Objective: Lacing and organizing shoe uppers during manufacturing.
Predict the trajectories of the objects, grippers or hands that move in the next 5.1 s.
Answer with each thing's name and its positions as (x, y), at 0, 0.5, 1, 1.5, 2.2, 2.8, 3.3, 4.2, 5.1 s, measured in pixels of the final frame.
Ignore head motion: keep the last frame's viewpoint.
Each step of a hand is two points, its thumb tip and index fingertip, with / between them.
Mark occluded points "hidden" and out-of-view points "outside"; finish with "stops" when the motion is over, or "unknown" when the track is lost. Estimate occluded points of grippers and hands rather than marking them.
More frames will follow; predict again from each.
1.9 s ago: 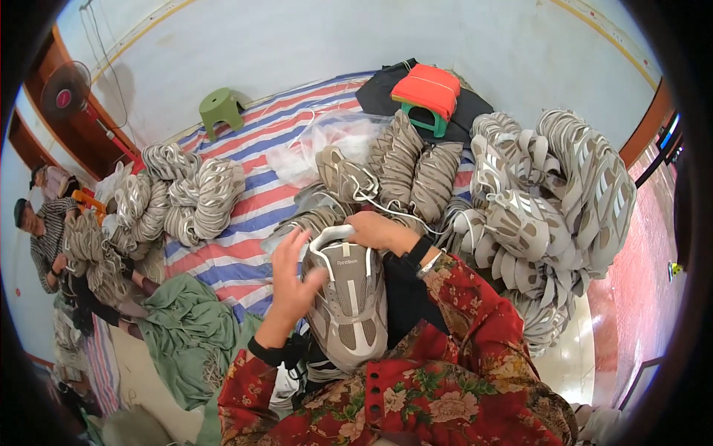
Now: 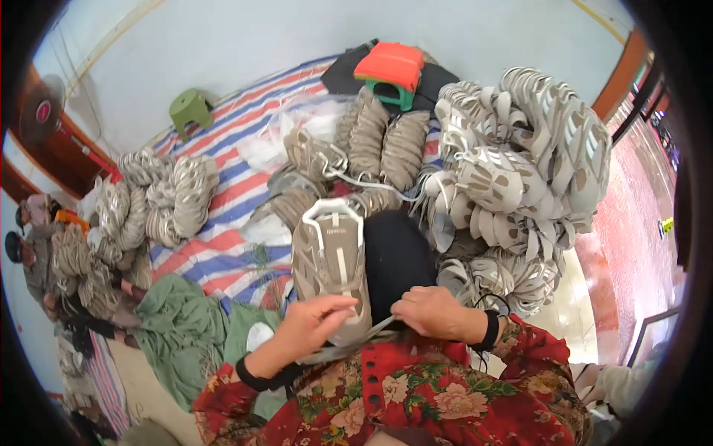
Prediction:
beige and white Reebok shoe upper: (332, 271) (328, 259) (328, 250) (328, 250) (328, 250) (328, 250) (332, 258) (327, 266) (328, 263)
flat beige shoelace: (377, 328) hidden hidden hidden hidden hidden (371, 302) (354, 287) (353, 267)
left hand: (344, 317)/(350, 303) (374, 309)/(382, 286) (373, 292)/(376, 297) (375, 295)/(382, 286) (356, 288)/(364, 283) (363, 292)/(370, 283) (348, 306)/(351, 317) (324, 302)/(327, 308) (297, 207)/(296, 200)
right hand: (402, 326)/(398, 319) (377, 305)/(367, 296) (403, 317)/(404, 310) (393, 310)/(396, 306) (377, 314)/(384, 309) (382, 317)/(388, 312) (385, 289)/(381, 296) (391, 270)/(389, 281) (363, 245)/(357, 253)

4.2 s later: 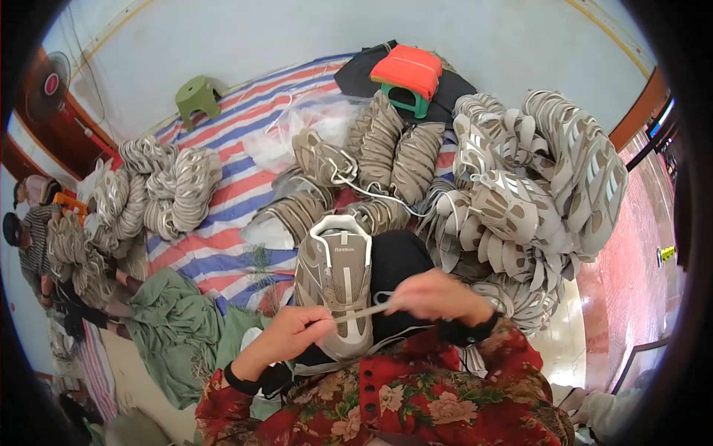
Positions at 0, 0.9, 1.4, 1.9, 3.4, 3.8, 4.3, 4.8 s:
flat beige shoelace: (362, 312) (363, 291) (356, 303) (346, 323) (358, 306) (353, 306) (355, 308) (364, 307)
left hand: (330, 324)/(332, 329) (309, 220)/(307, 210) (329, 235)/(335, 218) (333, 227)/(337, 216) (344, 306)/(310, 264) (329, 312)/(342, 299) (342, 310)/(341, 306) (341, 314)/(343, 305)
right hand: (403, 301)/(399, 309) (376, 269)/(369, 276) (367, 288)/(368, 285) (345, 332)/(341, 329) (368, 302)/(368, 300) (360, 304)/(360, 306) (364, 308)/(361, 303) (374, 335)/(369, 338)

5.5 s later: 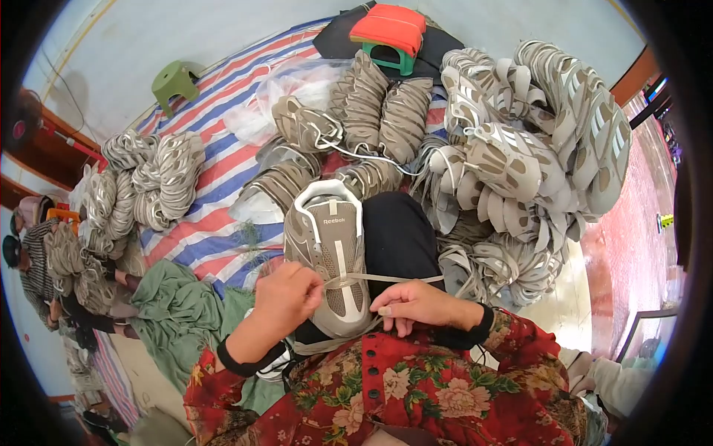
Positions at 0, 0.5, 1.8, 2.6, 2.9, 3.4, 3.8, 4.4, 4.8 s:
beige and white Reebok shoe upper: (329, 259) (326, 259) (318, 259) (324, 254) (326, 254) (350, 248) (345, 243) (315, 248) (294, 240)
flat beige shoelace: (356, 279) (350, 278) (340, 283) (360, 282) (360, 278) (306, 284) (304, 278) (336, 279) (331, 276)
left hand: (322, 289)/(316, 287) (339, 289)/(321, 295) (93, 315)/(90, 303) (348, 273)/(345, 271) (355, 270)/(344, 268) (362, 273)/(356, 272) (365, 273)/(360, 270) (322, 237)/(331, 234) (337, 255)/(328, 255)
right hand: (384, 310)/(372, 311) (397, 266)/(379, 267) (569, 264)/(564, 262) (370, 276)/(374, 274) (371, 276)/(373, 275) (375, 276)/(378, 286) (374, 271)/(379, 273) (357, 275)/(350, 260) (351, 275)/(353, 262)

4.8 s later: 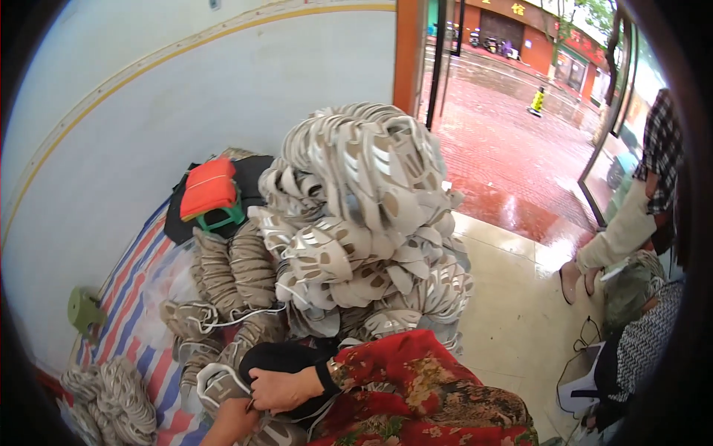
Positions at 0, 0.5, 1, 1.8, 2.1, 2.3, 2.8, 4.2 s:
beige and white Reebok shoe upper: (239, 407) (232, 401) (256, 406) (259, 410) (262, 408) (252, 410) (246, 408) (231, 420)
flat beige shoelace: (263, 421) (262, 420) (268, 412) (268, 420) (265, 425) (260, 426) (262, 419) (249, 418)
left hand: (255, 407)/(252, 409) (245, 406)/(244, 405) (232, 409)/(226, 400) (261, 431)/(263, 439) (262, 428)/(267, 437) (262, 427)/(259, 431) (268, 423)/(262, 424) (208, 394)/(222, 393)
right hand: (277, 413)/(270, 405) (267, 411)/(268, 405) (257, 366)/(258, 377) (248, 394)/(251, 400) (247, 414)/(260, 423) (253, 421)/(269, 430) (256, 421)/(262, 423) (213, 367)/(222, 371)

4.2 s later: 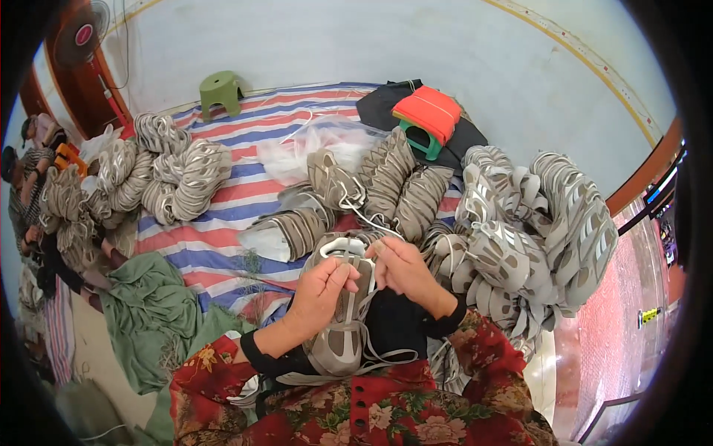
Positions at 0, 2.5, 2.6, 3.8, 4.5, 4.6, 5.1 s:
beige and white Reebok shoe upper: (338, 307) (345, 310) (345, 311) (343, 306) (338, 322) stops
flat beige shoelace: (352, 318) (358, 331) (360, 333) (355, 322) (413, 256) (411, 250) (381, 232)
left hand: (348, 269)/(355, 278) (333, 325)/(337, 314) (330, 329)/(335, 320) (325, 331)/(316, 323) (404, 192)/(420, 167) (396, 189)/(419, 181) (391, 189)/(404, 202)
right hand: (372, 251)/(370, 260) (379, 357)/(380, 343) (384, 361)/(384, 348) (390, 330)/(397, 321) (441, 128)/(412, 86) (426, 131)/(402, 86) (424, 145)/(374, 135)

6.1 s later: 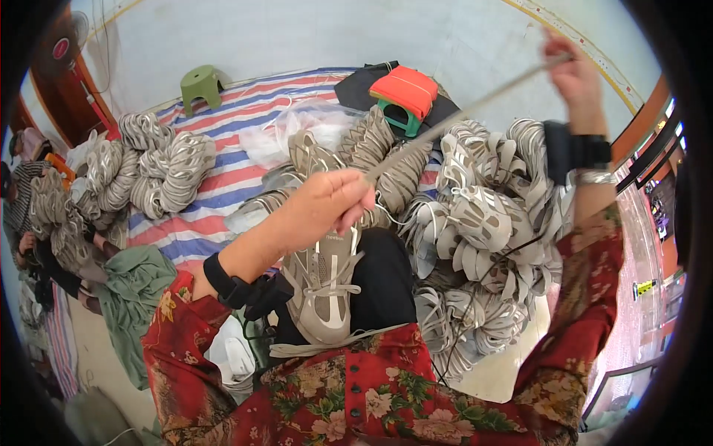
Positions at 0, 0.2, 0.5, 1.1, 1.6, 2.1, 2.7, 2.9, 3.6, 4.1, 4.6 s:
flat beige shoelace: (373, 175) (374, 225) (381, 241) (331, 260) (353, 228) (348, 261) (323, 295) (327, 291) (318, 294) stops
left hand: (359, 183)/(362, 209) (361, 228)/(358, 252) (378, 243)/(369, 259) (329, 319)/(294, 259) (308, 284)/(308, 260) (216, 221)/(222, 222) (136, 283)/(140, 281) (199, 237)/(214, 240) (267, 272)/(273, 281) (305, 286)/(303, 295) (306, 285)/(303, 295)
right hand: (556, 37)/(548, 30) (621, 89)/(614, 80) (414, 205)/(402, 197) (327, 206)/(343, 224) (363, 202)/(388, 197) (484, 262)/(477, 254) (430, 288)/(420, 266) (365, 278)/(356, 268) (352, 292)/(350, 288) (353, 288)/(350, 280) (349, 285)/(349, 280)

